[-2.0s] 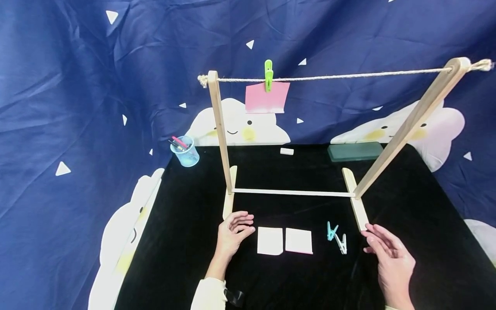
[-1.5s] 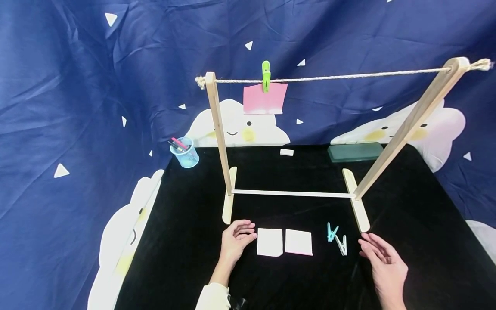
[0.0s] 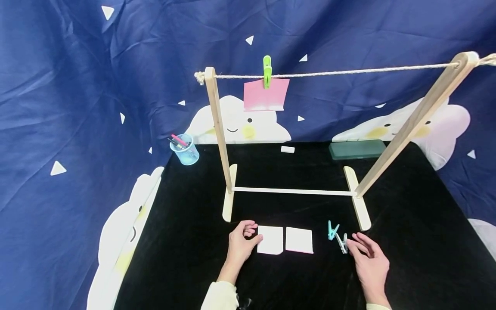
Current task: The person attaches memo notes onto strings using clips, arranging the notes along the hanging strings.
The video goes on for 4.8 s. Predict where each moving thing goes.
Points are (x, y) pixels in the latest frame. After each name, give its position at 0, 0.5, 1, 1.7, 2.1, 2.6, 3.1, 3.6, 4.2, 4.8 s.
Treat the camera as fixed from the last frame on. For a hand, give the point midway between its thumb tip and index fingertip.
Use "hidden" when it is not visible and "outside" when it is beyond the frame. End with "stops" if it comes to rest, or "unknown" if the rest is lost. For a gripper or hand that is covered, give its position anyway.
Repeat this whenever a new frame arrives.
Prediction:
pink memo note: (270, 239) (271, 239) (271, 239) (270, 240) (270, 240) (270, 237) (270, 228) (278, 216) (288, 199) (300, 181)
gray clothespin: (343, 244) (343, 241) (344, 241) (344, 240) (344, 240) (345, 241) (346, 241) (347, 242) (349, 241) (353, 231)
left hand: (264, 229) (266, 228) (267, 229) (266, 227) (267, 228) (266, 227) (267, 220) (273, 207) (283, 188) (293, 169)

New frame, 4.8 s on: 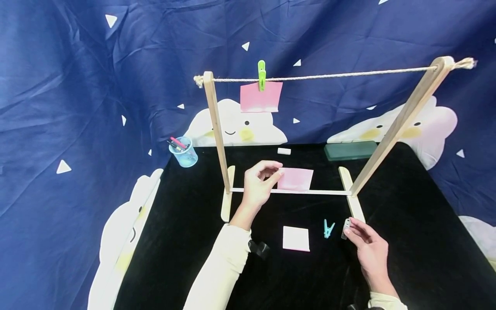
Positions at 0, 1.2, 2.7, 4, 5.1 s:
pink memo note: (295, 179) (310, 147) (315, 125) (315, 111) (318, 109)
gray clothespin: (346, 228) (356, 180) (358, 121) (338, 69) (337, 61)
left hand: (288, 168) (303, 136) (306, 112) (302, 95) (307, 93)
right hand: (352, 224) (363, 176) (369, 113) (349, 58) (347, 49)

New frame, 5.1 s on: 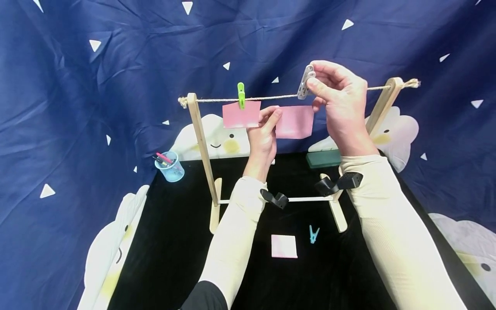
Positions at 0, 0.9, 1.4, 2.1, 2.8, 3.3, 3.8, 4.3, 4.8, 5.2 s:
gray clothespin: (305, 83) (300, 80) (300, 83) (298, 85) (298, 88) (297, 89) stops
right hand: (313, 72) (308, 70) (307, 74) (304, 77) (304, 79) (303, 81) (302, 82) stops

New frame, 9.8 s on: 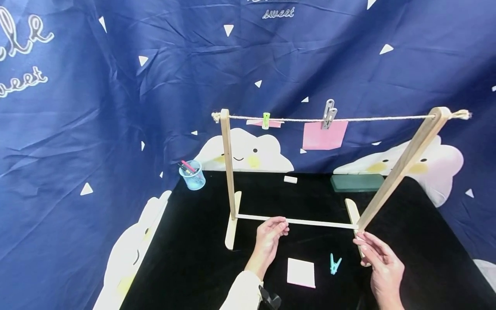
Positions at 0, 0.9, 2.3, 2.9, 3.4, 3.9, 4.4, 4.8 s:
left hand: (292, 222) (291, 235) (292, 247) (298, 255) (297, 257) stops
right hand: (369, 238) (364, 247) (354, 254) (352, 254) (351, 256) (350, 254) stops

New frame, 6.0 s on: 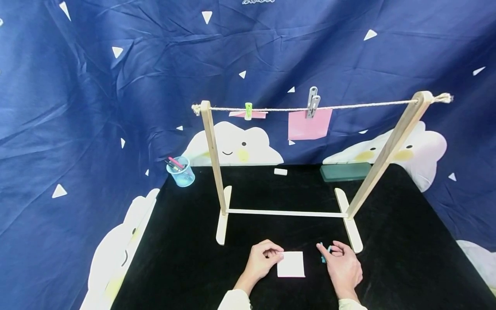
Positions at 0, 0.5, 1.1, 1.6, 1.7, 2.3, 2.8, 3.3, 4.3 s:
pink memo note: (291, 264) (291, 264) (290, 266) (291, 267) (291, 266) (290, 266) (290, 265) (291, 264) (293, 250)
turquoise clothespin: (325, 254) (328, 254) (328, 255) (328, 255) (329, 255) (329, 254) (330, 254) (330, 253) (334, 247)
left hand: (288, 253) (288, 253) (289, 255) (289, 255) (289, 255) (289, 254) (288, 253) (287, 252) (291, 240)
right hand: (332, 243) (333, 243) (333, 243) (333, 244) (334, 243) (336, 243) (336, 244) (337, 243) (342, 238)

